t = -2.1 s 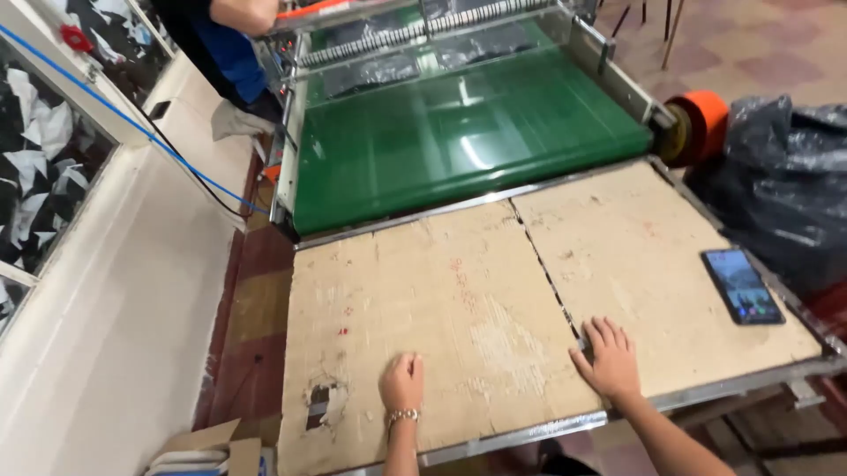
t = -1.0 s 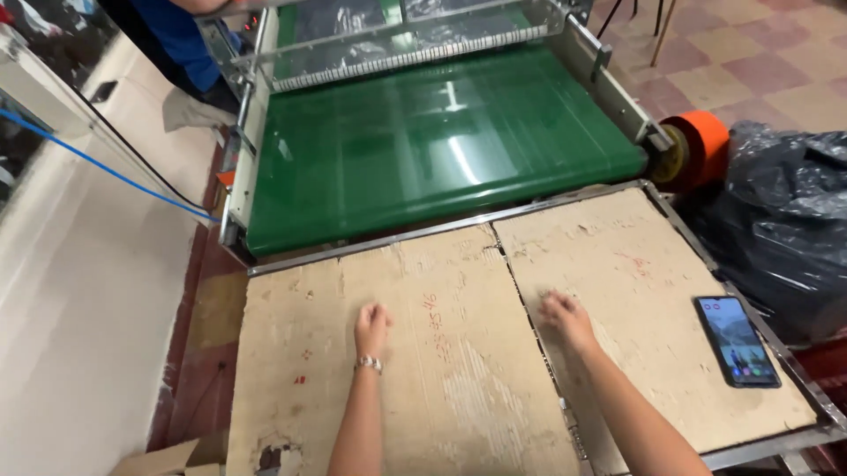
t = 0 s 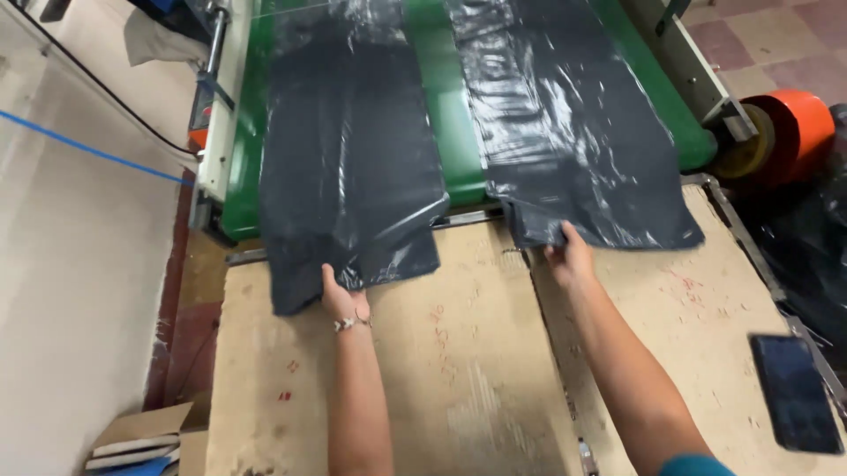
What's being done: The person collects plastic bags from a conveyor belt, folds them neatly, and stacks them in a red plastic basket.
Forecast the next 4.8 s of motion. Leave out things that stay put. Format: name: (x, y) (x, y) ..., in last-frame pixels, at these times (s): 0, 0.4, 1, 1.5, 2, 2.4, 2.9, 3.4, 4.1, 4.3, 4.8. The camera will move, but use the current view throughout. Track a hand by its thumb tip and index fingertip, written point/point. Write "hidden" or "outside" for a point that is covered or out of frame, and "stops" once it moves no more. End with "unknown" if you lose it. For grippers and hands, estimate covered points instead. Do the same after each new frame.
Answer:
black plastic bag: (349, 159) outside outside outside (315, 465) (322, 467) (331, 442) (363, 371) (334, 457) (346, 462) outside
black plastic bag: (576, 126) (623, 294) stops
left hand: (324, 259)/(336, 263) outside/(308, 473) (242, 475)/outside outside outside outside outside (404, 381)/(381, 345) (243, 377)/(281, 372) (274, 396)/(274, 383) (381, 424)/(355, 389)
right hand: (563, 218)/(562, 226) outside outside (476, 398)/(492, 401) (473, 415)/(486, 406) (498, 438)/(500, 417) (495, 453)/(512, 410) (419, 263)/(433, 223) (462, 445)/(448, 445) (476, 464)/(459, 456) (351, 445)/(367, 386)

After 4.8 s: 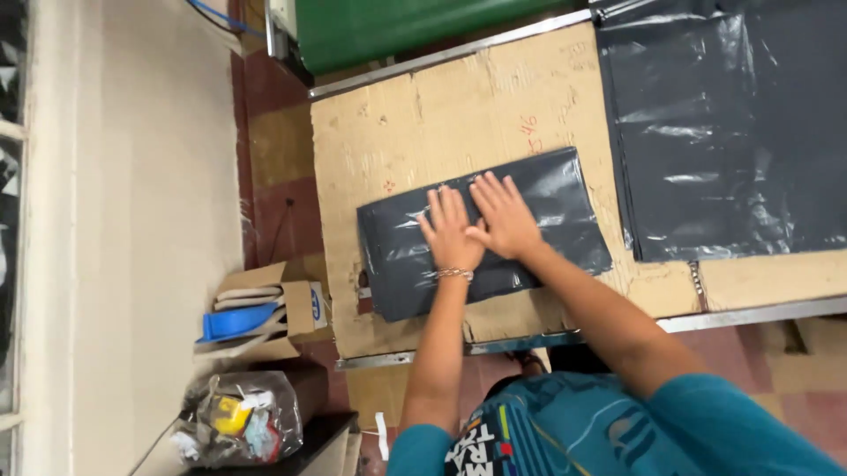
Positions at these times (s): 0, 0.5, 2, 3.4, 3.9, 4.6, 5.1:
black plastic bag: (482, 235) (486, 231) (444, 258) stops
black plastic bag: (731, 126) (731, 126) (747, 111) (714, 170) (661, 157) (649, 148) (653, 139)
left hand: (483, 223)/(456, 192) (428, 311)/(420, 310) (648, 204)/(668, 187) (651, 60)/(608, 64) (574, 91)/(537, 83) (542, 113)/(534, 118) (536, 270)/(539, 259)
right hand: (460, 235)/(470, 186) (462, 326)/(449, 276) (689, 230)/(700, 208) outside (793, 41)/(802, 43) (782, 54)/(827, 33) (833, 260)/(837, 248)

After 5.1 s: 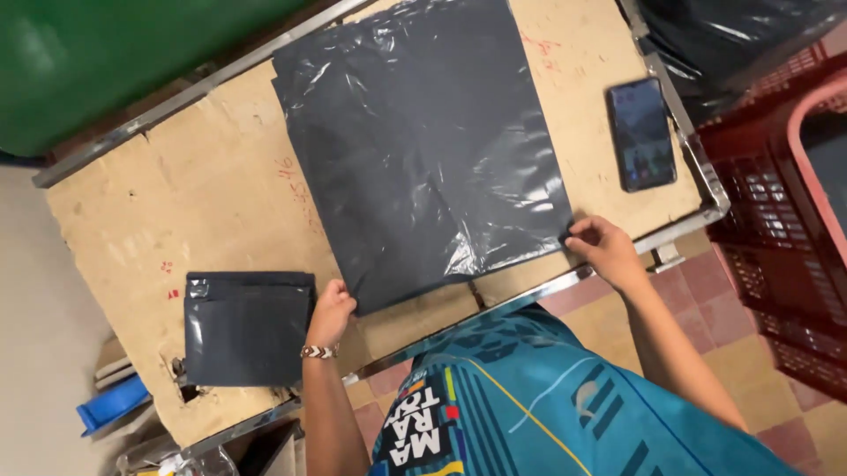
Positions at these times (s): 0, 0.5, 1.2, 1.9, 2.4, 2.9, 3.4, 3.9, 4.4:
black plastic bag: (421, 148) (431, 155) (434, 162) (440, 170) (436, 205) (444, 223) (446, 227) (468, 239) (500, 208)
left hand: (350, 305)/(352, 292) (364, 292)/(359, 283) (364, 288)/(357, 298) (456, 198)/(436, 161) (315, 188)/(348, 175) (347, 216)/(303, 201) (410, 282)/(368, 240) (454, 247)/(450, 256) (446, 195)/(418, 188)
right hand: (565, 247)/(570, 233) (560, 238)/(567, 241) (581, 230)/(582, 238) (457, 53)/outside (518, 203)/(527, 202) (525, 267)/(520, 229) (500, 182)/(522, 142) (478, 312)/(470, 296) (541, 244)/(533, 244)

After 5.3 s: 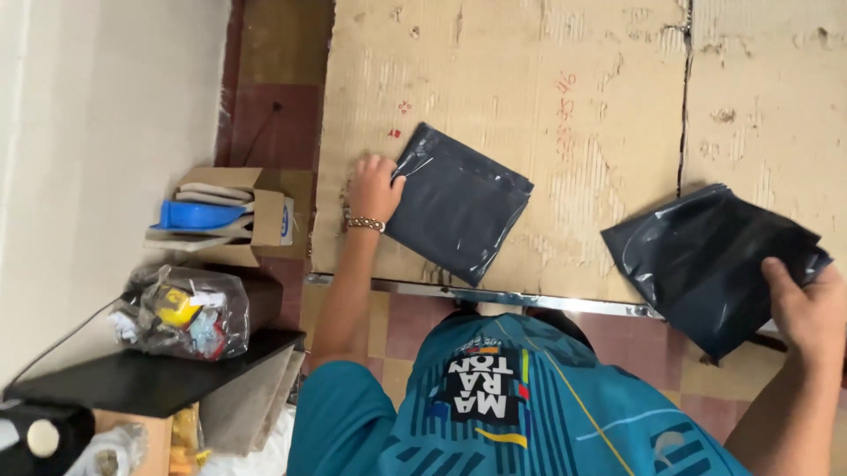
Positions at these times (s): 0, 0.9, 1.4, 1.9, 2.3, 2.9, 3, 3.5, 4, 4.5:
black plastic bag: (457, 202) (447, 196) (450, 194) (614, 241) outside outside outside outside hidden hidden
black plastic bag: (715, 268) (442, 192) (453, 189) (659, 255) outside outside outside outside hidden hidden
left hand: (402, 176)/(393, 173) (389, 184)/(380, 179) (422, 185)/(392, 154) (579, 217)/(576, 203) outside outside outside outside (518, 24)/(526, 41) outside
right hand: (771, 259)/(772, 263) (493, 184)/(500, 178) (425, 268)/(426, 220) (638, 262)/(667, 187) outside outside outside outside (801, 68)/(778, 64) outside

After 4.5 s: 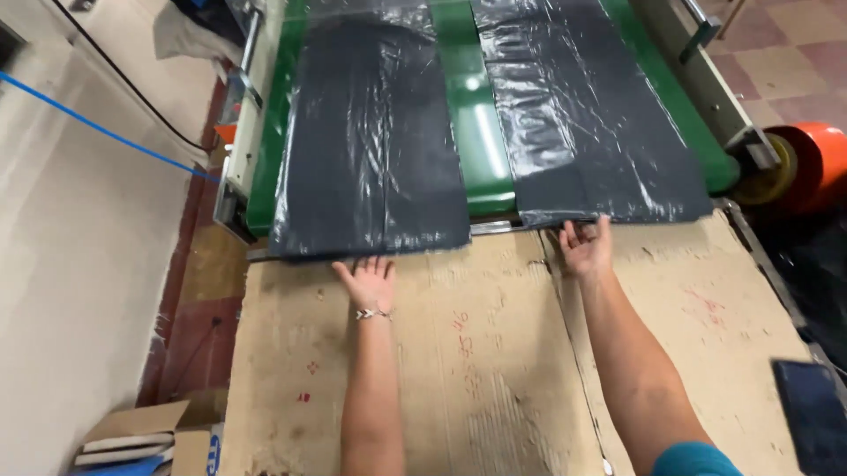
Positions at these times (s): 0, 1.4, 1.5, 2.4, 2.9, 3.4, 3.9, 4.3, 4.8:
black plastic bag: (373, 139) (374, 364) (386, 352) (360, 373) (374, 358) (379, 422) (371, 443) (372, 437) (380, 470)
black plastic bag: (589, 106) (598, 331) stops
left hand: (333, 261)/(363, 252) (278, 415)/(254, 398) (283, 462)/(265, 458) (381, 400)/(367, 373) (360, 352)/(369, 346) (284, 363)/(283, 353) (400, 421)/(389, 382) outside (349, 432)/(355, 455)
right hand: (605, 213)/(583, 222) (465, 363)/(478, 350) (467, 370)/(483, 360) (470, 337)/(485, 321) (428, 268)/(431, 255) (460, 458)/(461, 458) (343, 434)/(357, 383) (388, 446)/(400, 396) outside

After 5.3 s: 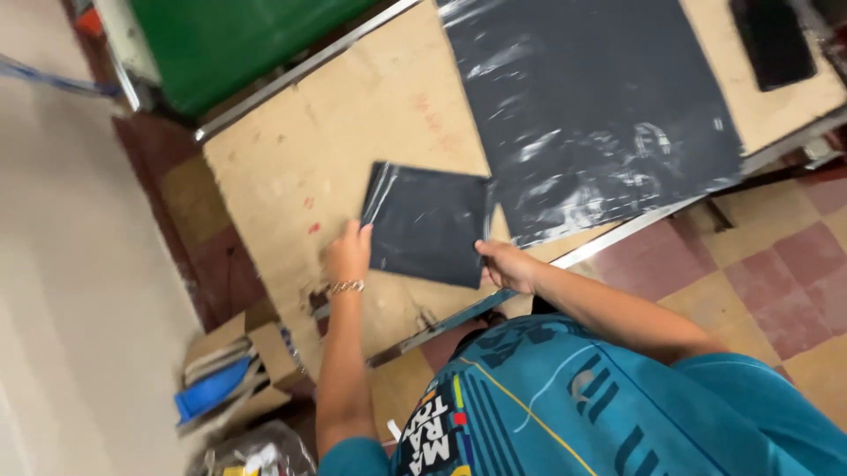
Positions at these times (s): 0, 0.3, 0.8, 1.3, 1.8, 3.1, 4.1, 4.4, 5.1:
black plastic bag: (427, 225) (370, 254) stops
black plastic bag: (589, 112) (586, 87) (599, 61) (628, 25) (791, 127) (574, 67) (607, 114) (634, 123) (645, 106)
left hand: (371, 227)/(358, 234) (340, 245)/(316, 237) (576, 208)/(539, 180) (562, 200)/(549, 188) (690, 336)/(633, 352) (465, 58)/(510, 61) (552, 219)/(543, 221) (633, 152)/(620, 159) (584, 101)/(555, 98)
right hand: (476, 245)/(470, 251) (662, 145)/(680, 125) (694, 133)/(718, 118) (731, 40)/(743, 21) outside outside (593, 202)/(575, 173) (625, 218)/(610, 203) (682, 147)/(665, 164)

